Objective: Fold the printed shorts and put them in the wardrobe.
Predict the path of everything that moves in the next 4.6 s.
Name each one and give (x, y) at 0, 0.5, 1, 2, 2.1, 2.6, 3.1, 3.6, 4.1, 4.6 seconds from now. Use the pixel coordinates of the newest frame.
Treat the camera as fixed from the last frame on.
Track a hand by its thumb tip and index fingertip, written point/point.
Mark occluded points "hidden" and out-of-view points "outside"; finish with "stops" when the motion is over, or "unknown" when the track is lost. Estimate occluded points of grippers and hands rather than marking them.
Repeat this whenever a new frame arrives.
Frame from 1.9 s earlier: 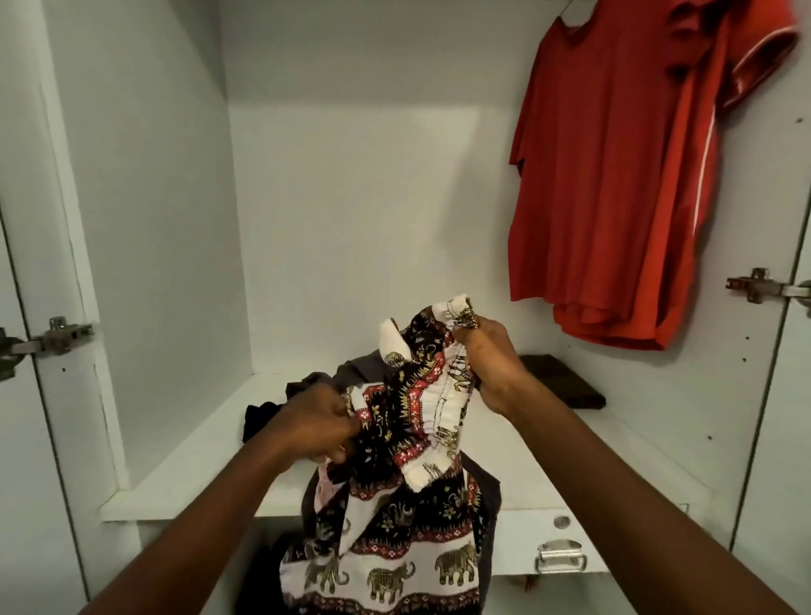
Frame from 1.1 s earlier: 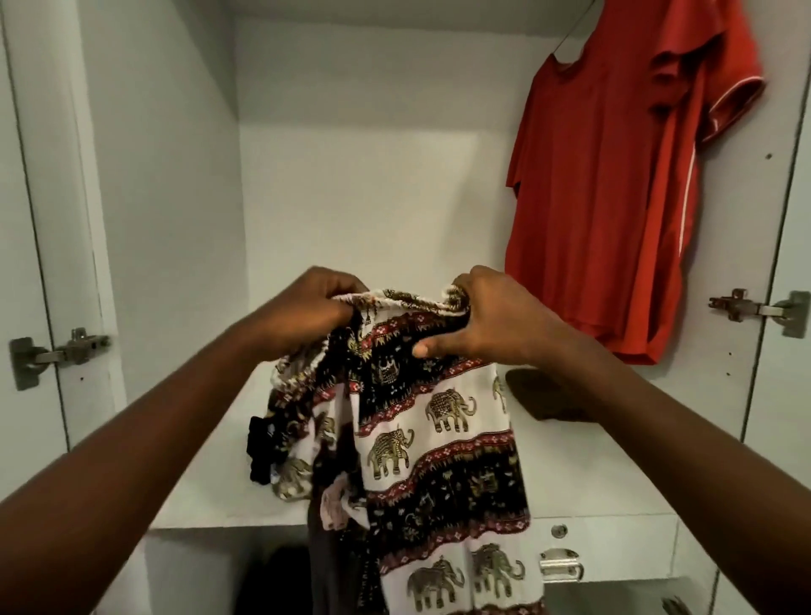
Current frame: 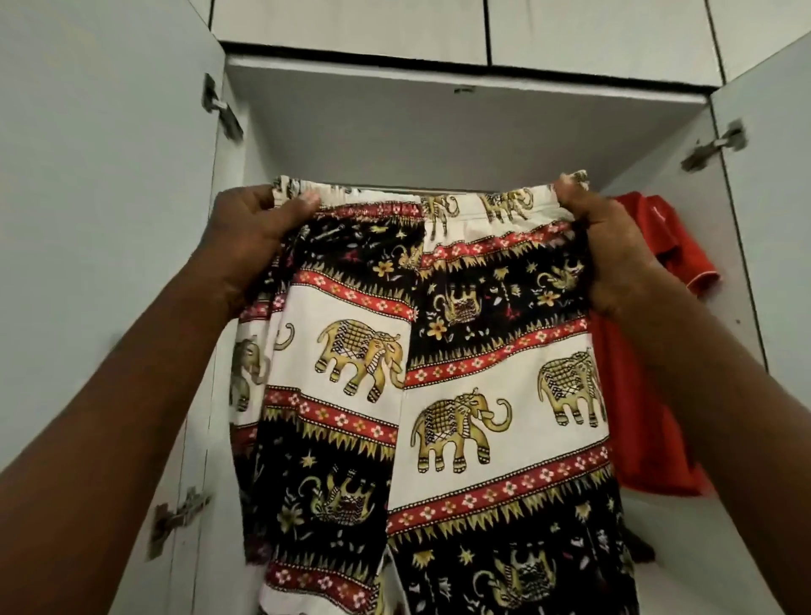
elephant-print shorts: (431, 393) outside outside outside outside outside outside outside outside outside
left hand: (317, 200)/(320, 209) (365, 509)/(364, 518) outside outside outside outside outside (633, 592)/outside (546, 540)/(536, 561) (532, 536)/(520, 542)
right hand: (550, 186)/(525, 207) (525, 513)/(523, 506) outside outside outside outside outside (727, 586)/(743, 611) (601, 534)/(608, 541) (582, 536)/(595, 548)

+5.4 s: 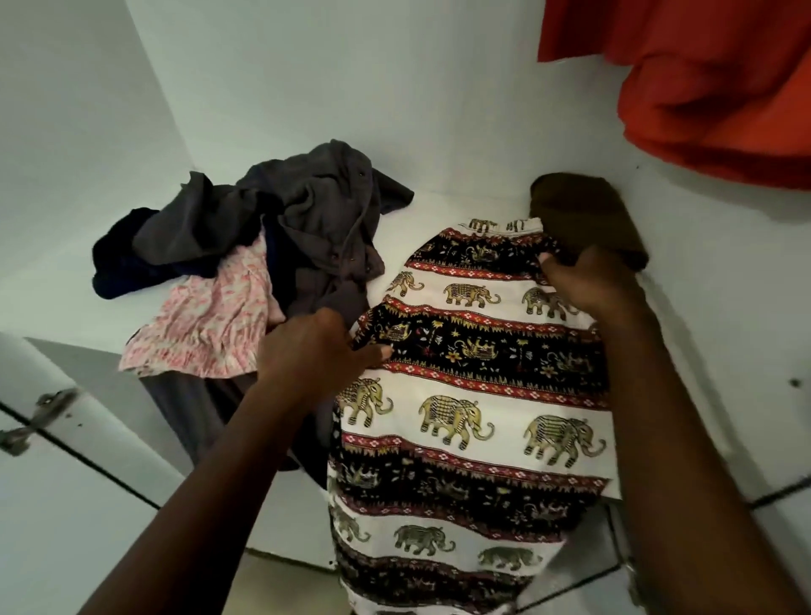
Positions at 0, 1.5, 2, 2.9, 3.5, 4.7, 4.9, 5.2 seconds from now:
elephant-print shorts: (471, 406) outside outside outside outside outside outside outside
left hand: (394, 345)/(335, 349) (202, 505)/(228, 369) outside outside outside outside outside outside
right hand: (545, 251)/(566, 275) (609, 516)/(624, 467) outside outside outside outside outside (208, 598)/(215, 590)

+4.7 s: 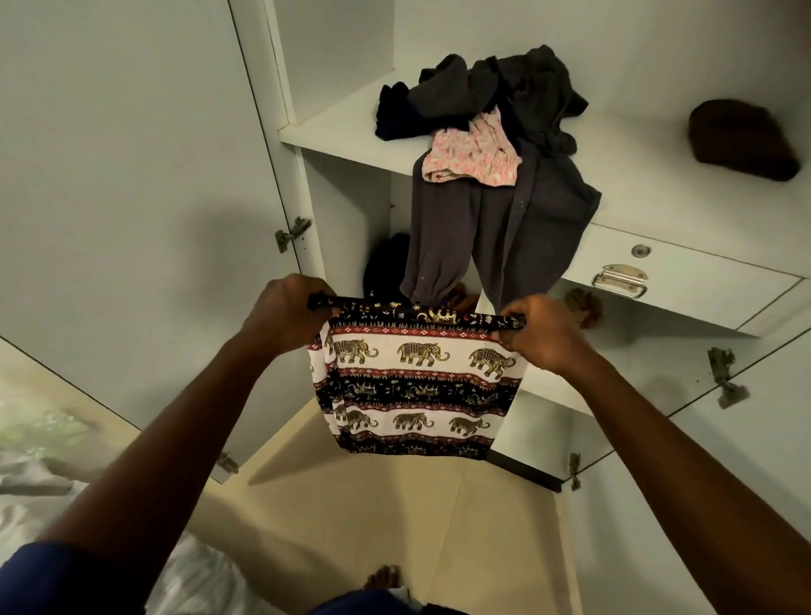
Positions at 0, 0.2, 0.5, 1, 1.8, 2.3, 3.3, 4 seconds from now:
elephant-print shorts: (416, 374) (430, 326) (492, 237) (633, 195) (653, 177) (651, 172) (655, 173) (656, 191)
left hand: (332, 299)/(335, 295) (335, 242)/(339, 233) (376, 143)/(381, 134) (559, 10)/outside (617, 38)/(620, 42) (625, 34)/(628, 28) (601, 62)/(599, 60) (588, 162)/(567, 177)
right hand: (496, 329)/(497, 320) (521, 280)/(526, 276) (620, 194)/(632, 185) outside (794, 82)/(788, 85) outside/(807, 63) (775, 112)/(770, 90) (760, 223)/(741, 239)

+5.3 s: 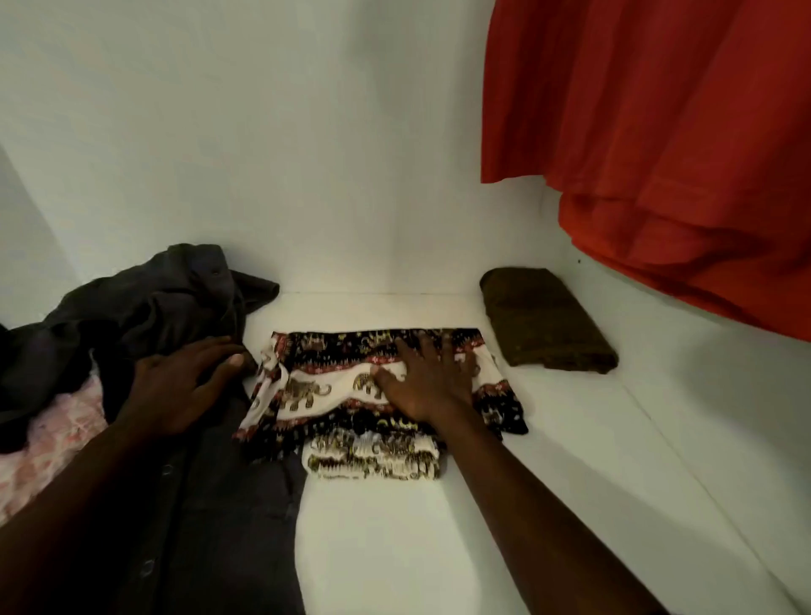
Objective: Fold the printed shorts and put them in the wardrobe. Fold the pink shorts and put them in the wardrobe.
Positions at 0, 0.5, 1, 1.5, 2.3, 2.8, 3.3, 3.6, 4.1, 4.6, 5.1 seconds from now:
elephant-print shorts: (378, 396) (374, 333) (372, 327) (227, 340) stops
pink floral shorts: (51, 444) (51, 444) (51, 444) (51, 444) (51, 444) (51, 444) (47, 540) outside outside outside hidden
dark grey button-up shirt: (184, 380) (184, 380) (184, 380) (96, 403) (112, 335) (149, 342) (182, 378) (195, 412) (93, 454) stops
left hand: (235, 355)/(241, 347) (252, 375)/(244, 345) (250, 373)/(246, 342) (171, 362)/(179, 344) outside outside (11, 518)/(8, 499) outside outside unknown
right hand: (376, 367)/(402, 336) (381, 318)/(409, 298) (379, 311)/(404, 299) (187, 332)/(175, 328) (82, 360)/(90, 353) (166, 335)/(185, 333) (279, 296)/(277, 302) (228, 351)/(255, 333) outside unknown

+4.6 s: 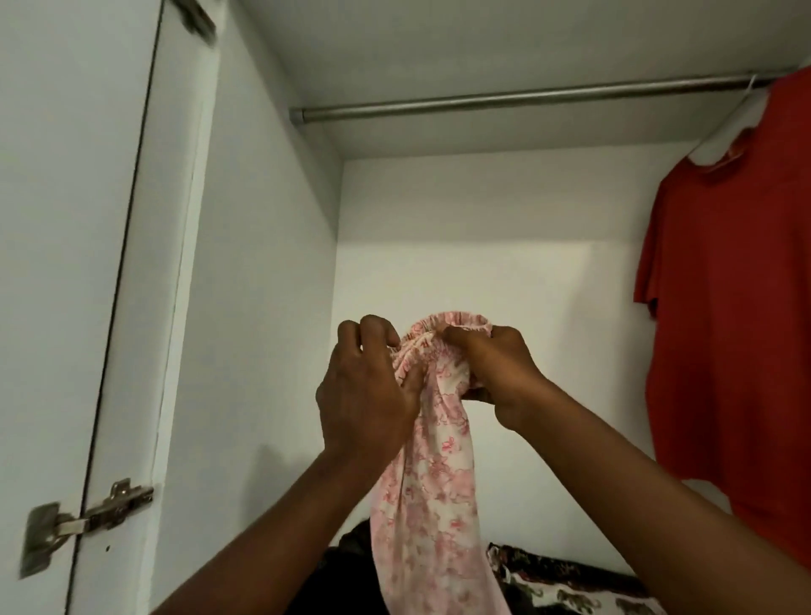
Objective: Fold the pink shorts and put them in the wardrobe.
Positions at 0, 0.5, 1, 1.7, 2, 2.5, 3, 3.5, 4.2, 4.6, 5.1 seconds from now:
pink floral shorts: (433, 469) (505, 595) outside outside outside outside outside outside outside outside outside
left hand: (428, 364)/(392, 340) (480, 394)/(483, 378) (524, 515)/(578, 485) (551, 522)/(556, 505) (612, 594)/(595, 576) outside outside outside outside outside outside
right hand: (441, 330)/(444, 333) (592, 442)/(575, 370) (704, 612)/(746, 590) outside outside outside outside outside outside outside outside

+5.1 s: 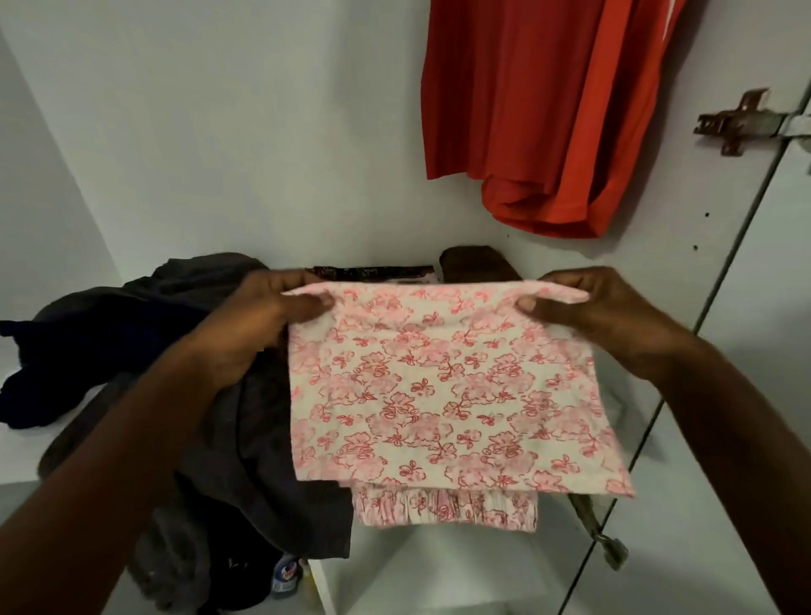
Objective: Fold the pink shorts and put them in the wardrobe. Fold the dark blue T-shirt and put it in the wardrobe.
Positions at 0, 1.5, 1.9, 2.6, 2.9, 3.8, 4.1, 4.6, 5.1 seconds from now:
pink floral shorts: (450, 396) (475, 355) (474, 353) (478, 342) stops
dark blue T-shirt: (95, 353) (95, 353) (95, 353) (95, 353) (95, 353) outside outside outside outside
left hand: (333, 309)/(340, 307) (449, 368)/(455, 357) (456, 357)/(462, 349) (470, 382)/(470, 342) (411, 400)/(405, 357) (119, 365)/(123, 367) (54, 343)/(99, 348) (60, 401)/(38, 349) (17, 433)/outside
right hand: (520, 310)/(513, 305) (510, 349)/(497, 346) (527, 352)/(515, 344) (516, 375)/(507, 346) (450, 378)/(450, 339) (164, 352)/(160, 337) (65, 384)/(56, 387) (26, 367)/(81, 354) (82, 324)/(61, 320)

